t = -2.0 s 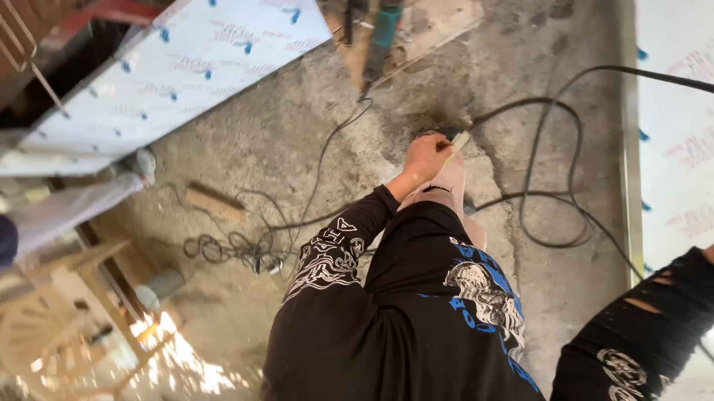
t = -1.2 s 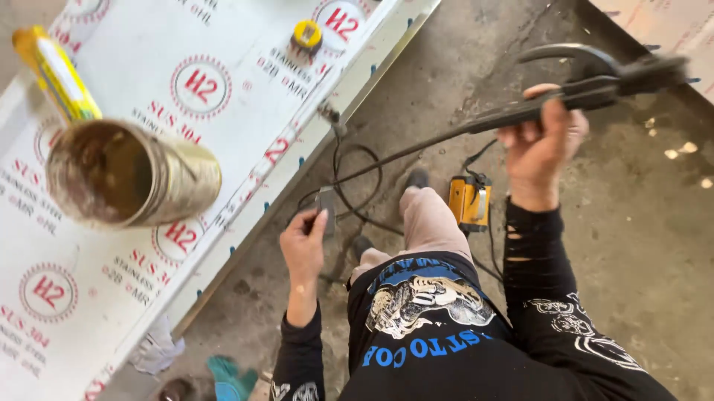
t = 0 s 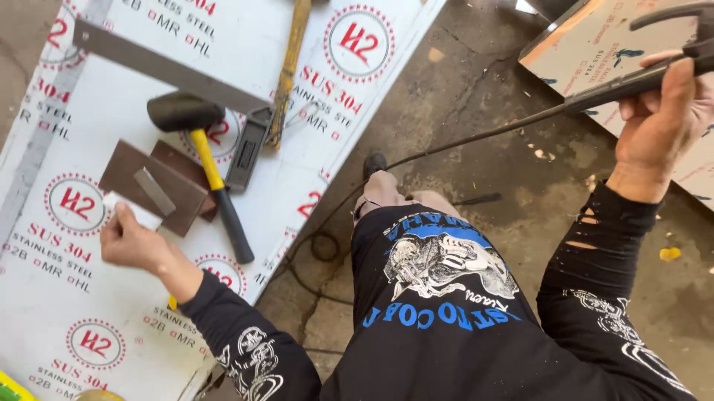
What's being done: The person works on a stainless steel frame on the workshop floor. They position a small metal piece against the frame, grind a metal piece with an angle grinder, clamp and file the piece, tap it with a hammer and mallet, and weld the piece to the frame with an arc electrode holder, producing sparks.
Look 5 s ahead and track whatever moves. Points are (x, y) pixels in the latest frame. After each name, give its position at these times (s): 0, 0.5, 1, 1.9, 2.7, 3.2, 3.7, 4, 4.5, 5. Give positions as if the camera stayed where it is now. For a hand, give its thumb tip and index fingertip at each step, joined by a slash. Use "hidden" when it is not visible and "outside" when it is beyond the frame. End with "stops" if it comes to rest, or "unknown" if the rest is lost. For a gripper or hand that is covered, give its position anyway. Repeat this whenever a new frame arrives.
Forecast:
small rectangular steel piece: (132, 212) (157, 187) outside outside outside outside (453, 1) outside outside outside
black welding electrode holder: (653, 76) outside outside outside outside outside outside stops
left hand: (118, 203)/(129, 211) (146, 184)/(148, 196) outside outside outside outside outside/(446, 14) outside/(458, 3) outside outside/(457, 2)
right hand: (684, 67)/(648, 84) outside outside outside outside outside outside stops

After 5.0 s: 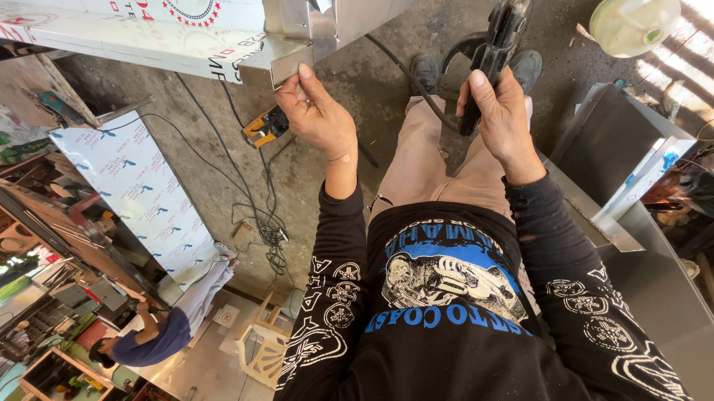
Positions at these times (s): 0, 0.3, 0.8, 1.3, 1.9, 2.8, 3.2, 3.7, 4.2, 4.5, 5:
small rectangular steel piece: (291, 67) (291, 66) (293, 71) (294, 70) (294, 73) (299, 70) (299, 69) (301, 68) (302, 56) (301, 50) (331, 87)
black welding electrode holder: (492, 60) (490, 61) (485, 58) (474, 56) (440, 58) (373, 16) (367, 13) outside outside outside (390, 51)
left hand: (306, 72)/(302, 73) (306, 73)/(304, 74) (308, 75)/(304, 78) (309, 77)/(304, 80) (310, 76)/(305, 80) (311, 73)/(303, 78) (313, 72)/(306, 76) (312, 66)/(307, 77) (312, 55)/(309, 61) (310, 61)/(306, 63) (326, 93)/(329, 85)
right hand: (477, 75)/(470, 74) (476, 75)/(468, 74) (471, 72)/(464, 73) (462, 70)/(457, 72) (430, 76)/(426, 71) (322, 51)/outside (319, 55)/outside (321, 50)/outside (321, 42)/outside (319, 38)/outside (351, 79)/(355, 73)

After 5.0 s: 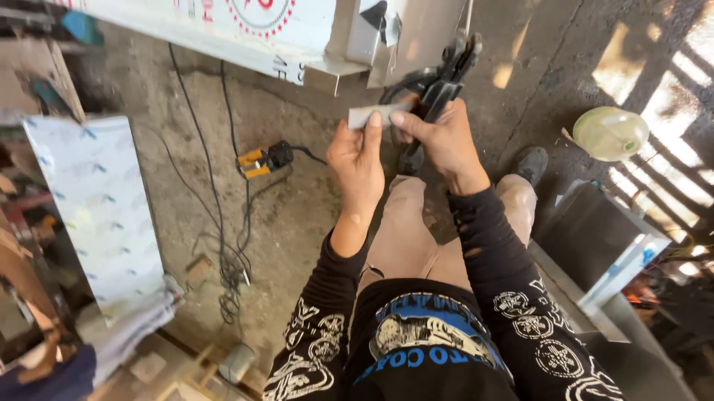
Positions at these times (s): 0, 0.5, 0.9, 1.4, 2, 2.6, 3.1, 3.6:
small rectangular steel piece: (374, 116) (426, 143) (397, 155) (366, 126) (340, 129) (120, 79) (111, 11) outside
black welding electrode holder: (438, 95) (488, 143) (467, 149) (436, 121) (454, 114) (102, 24) outside outside
hammer with worn yellow wooden handle: hidden hidden hidden hidden hidden outside (191, 82) (323, 208)
left hand: (369, 121)/(370, 115) (361, 260)/(355, 267) (390, 166)/(379, 147) (372, 133)/(366, 126) (341, 126)/(334, 123) (92, 63)/(127, 60) outside outside
right hand: (396, 112)/(400, 108) (448, 148)/(455, 147) (421, 155)/(427, 153) (397, 133)/(400, 132) (419, 129)/(431, 122) (183, 19)/outside unknown

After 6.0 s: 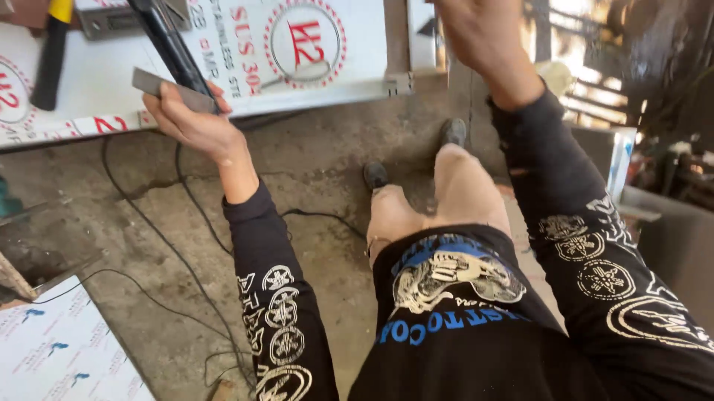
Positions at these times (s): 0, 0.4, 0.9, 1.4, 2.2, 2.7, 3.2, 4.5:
small rectangular steel piece: (173, 91) (418, 167) (413, 117) (420, 123) (389, 139) (380, 124) (425, 104) (418, 129)
black welding electrode holder: (173, 47) (489, 121) (541, 112) (524, 110) (442, 128) (450, 121) (509, 118) (530, 139)
left hand: (163, 91)/(179, 93) (434, 176)/(425, 160) (424, 121)/(415, 117) (427, 123)/(418, 120) (390, 138)/(389, 120) (389, 130)/(386, 133) (431, 103)/(424, 92) (422, 131)/(416, 124)

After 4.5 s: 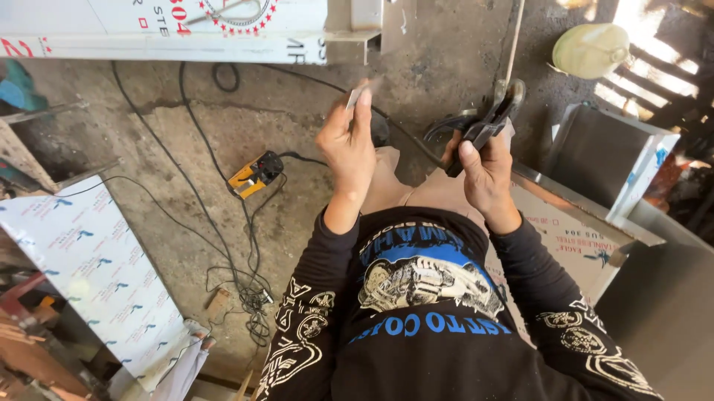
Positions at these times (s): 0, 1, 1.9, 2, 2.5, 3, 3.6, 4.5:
small rectangular steel piece: (359, 94) (358, 55) (360, 51) (359, 53) (357, 49) (357, 48) (358, 52) (361, 53)
black welding electrode holder: (485, 128) (461, 85) (428, 3) stops
left hand: (362, 97)/(360, 86) (366, 55)/(362, 57) (371, 56)/(368, 57) (371, 56)/(367, 56) (370, 50)/(362, 50) (371, 46)/(363, 52) (371, 49)/(362, 53) (373, 49)/(366, 57)
right hand: (463, 149)/(458, 136) (438, 104)/(453, 78) (374, 53)/outside (373, 55)/outside (375, 49)/outside (377, 41)/outside (370, 48)/outside (375, 49)/outside

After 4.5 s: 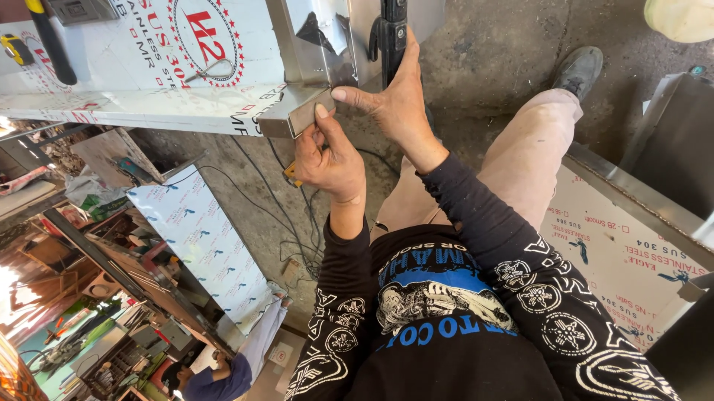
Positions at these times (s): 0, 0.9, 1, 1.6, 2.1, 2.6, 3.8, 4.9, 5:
small rectangular steel piece: (311, 113) (321, 142) (284, 165) (174, 213) (166, 205) (145, 223) (149, 222) (95, 194) (89, 191)
black welding electrode holder: (392, 39) (454, 93) (454, 119) (309, 65) (372, 60) hidden hidden hidden hidden
teal angle grinder: (136, 172) (136, 172) (136, 172) hidden hidden hidden (112, 177) (5, 218) (1, 220)
left hand: (321, 109)/(321, 112) (320, 139)/(318, 140) (293, 166)/(298, 163) (174, 216)/(178, 206) (164, 206)/(167, 201) (142, 224)/(146, 220) (147, 222)/(150, 221) (86, 193)/(89, 190) (89, 192)/(91, 189)
right hand: (337, 97)/(403, 23) (422, 107)/(436, 96) (413, 141)/(426, 121) (276, 108)/(253, 98) (337, 105)/(357, 104) (202, 113)/(206, 99) (149, 173)/(147, 159) (28, 204)/(38, 195) (19, 204)/(30, 198)

